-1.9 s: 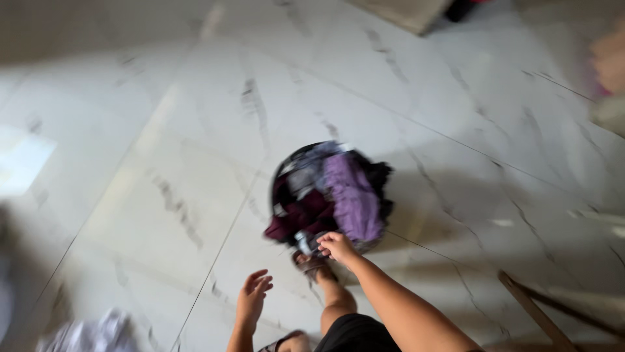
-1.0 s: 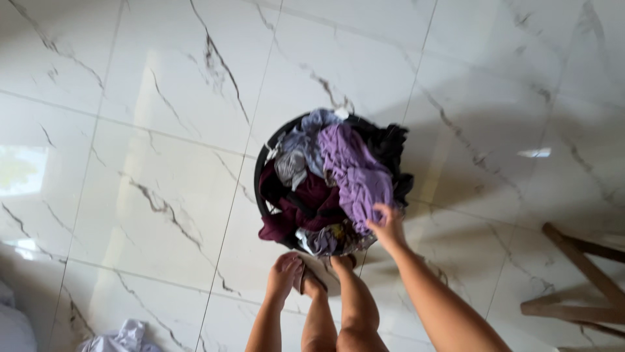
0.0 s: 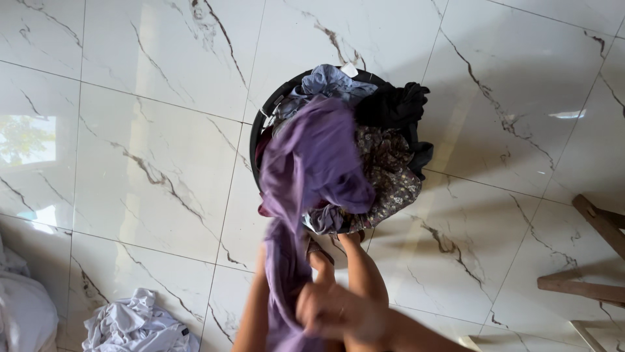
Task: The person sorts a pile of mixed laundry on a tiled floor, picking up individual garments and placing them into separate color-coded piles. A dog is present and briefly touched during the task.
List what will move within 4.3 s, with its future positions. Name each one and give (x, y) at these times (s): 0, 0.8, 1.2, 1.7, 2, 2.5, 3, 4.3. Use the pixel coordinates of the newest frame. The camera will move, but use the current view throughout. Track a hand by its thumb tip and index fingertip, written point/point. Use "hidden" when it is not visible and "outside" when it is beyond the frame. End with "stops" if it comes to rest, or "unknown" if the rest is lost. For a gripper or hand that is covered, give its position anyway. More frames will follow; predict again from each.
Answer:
light purple garment: (308, 181) (239, 219) (270, 206) (242, 181) (234, 259) (264, 208) (245, 240) outside
black garment: (393, 108) (396, 92) (385, 135) (283, 196) (176, 227) (188, 230) (178, 231) outside
maroon garment with black stripe: (264, 152) (264, 152) (264, 152) (264, 152) (264, 152) (264, 152) (331, 162) (205, 250)
brown floral garment: (389, 171) (389, 171) (389, 171) (389, 171) (389, 171) (389, 171) (389, 171) (372, 117)
yellow, lilac and cream garment: (330, 219) (330, 219) (330, 219) (330, 219) (330, 219) (330, 219) (330, 219) (348, 254)
left hand: (295, 236)/(291, 213) (167, 270)/(175, 255) (301, 217)/(281, 198) (223, 237)/(227, 219) (151, 257)/(160, 232) (128, 286)/(135, 259) (128, 299)/(127, 275) outside
right hand: (334, 277)/(328, 254) (389, 118)/(398, 104) (407, 148)/(407, 142) (324, 230)/(321, 194) (355, 195)/(364, 171) (389, 166)/(389, 146) (382, 140)/(392, 123) (397, 173)/(379, 141)

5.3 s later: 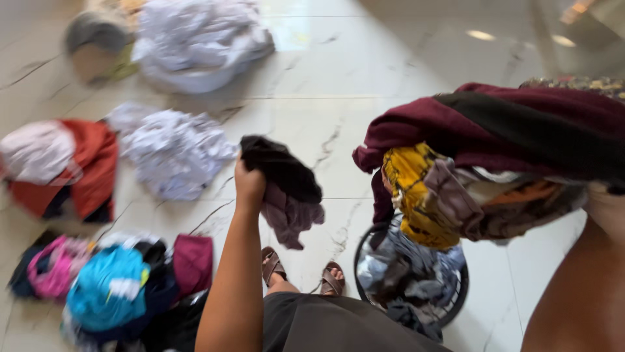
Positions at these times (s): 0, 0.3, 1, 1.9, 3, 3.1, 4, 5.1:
light purple garment: (290, 215) (257, 199) (183, 154) (50, 164) outside stops
black garment: (281, 168) (240, 144) (142, 76) outside outside outside outside outside
maroon garment with black stripe: (488, 127) (358, 95) (191, 126) (118, 18) (25, 41) (22, 36) (13, 12) (37, 106)
brown floral garment: (576, 88) hidden hidden hidden outside hidden hidden (93, 115)
yellow, lilac and cream garment: (439, 200) (357, 169) (242, 153) (159, 61) (49, 77) (45, 76) (9, 65) (62, 130)
small orange garment: (522, 194) (388, 139) (223, 113) (131, 9) (14, 27) (10, 22) outside (3, 134)
left hand: (259, 166)/(258, 146) (212, 134)/(205, 116) (137, 69)/(126, 50) outside outside outside outside outside
right hand: (549, 169)/(582, 145) (402, 103)/(423, 76) (206, 87)/(178, 65) outside (3, 1)/outside outside outside outside

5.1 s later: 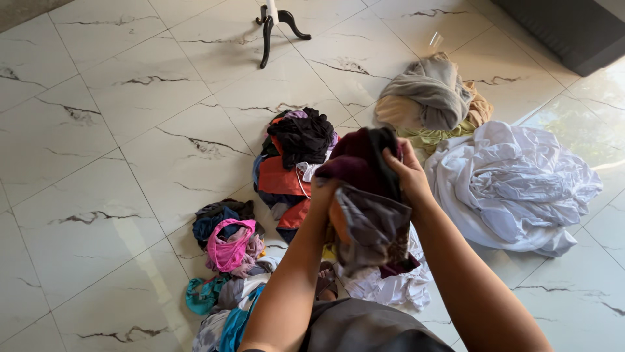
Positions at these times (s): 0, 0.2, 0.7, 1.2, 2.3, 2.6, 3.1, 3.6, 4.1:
maroon garment with black stripe: (361, 164) (364, 162) (323, 159) (154, 158) (195, 261) stops
brown floral garment: (398, 240) (399, 215) (379, 210) (290, 170) (210, 208) (208, 256) (172, 294) stops
yellow, lilac and cream garment: (366, 230) (328, 219) (295, 252) (153, 288) outside outside (215, 297) (221, 240) (213, 262)
small orange garment: (338, 220) (317, 227) (259, 248) hidden outside outside (160, 277) (221, 212) (255, 170)
left hand: (339, 172)/(348, 170) (322, 178)/(333, 177) (268, 173)/(277, 173) (57, 253)/(65, 242) outside outside (185, 347)/(146, 329) (205, 254)/(209, 246) (157, 288)/(155, 285)
right hand: (393, 149)/(391, 142) (415, 137)/(417, 130) (336, 140)/(330, 122) (247, 154)/(236, 130) (113, 215)/(107, 210) (115, 335)/(85, 316) (172, 250)/(156, 252) (221, 202)/(217, 197) (289, 140)/(284, 138)

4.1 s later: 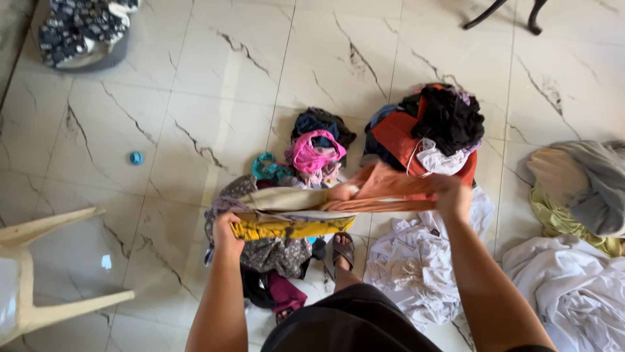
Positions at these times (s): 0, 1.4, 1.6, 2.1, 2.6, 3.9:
yellow, lilac and cream garment: (283, 217) (294, 241) (293, 217) (267, 217) (267, 217) hidden
small orange garment: (386, 191) (434, 178) (441, 195) (365, 138) (316, 133) hidden
left hand: (235, 216)/(236, 211) (306, 229)/(299, 220) (297, 203)/(291, 200) (252, 234)/(230, 233) (262, 257)/(261, 251) outside
right hand: (442, 190)/(439, 182) (451, 164)/(446, 168) (458, 172)/(451, 179) (377, 123)/(376, 123) (353, 216)/(348, 212) outside

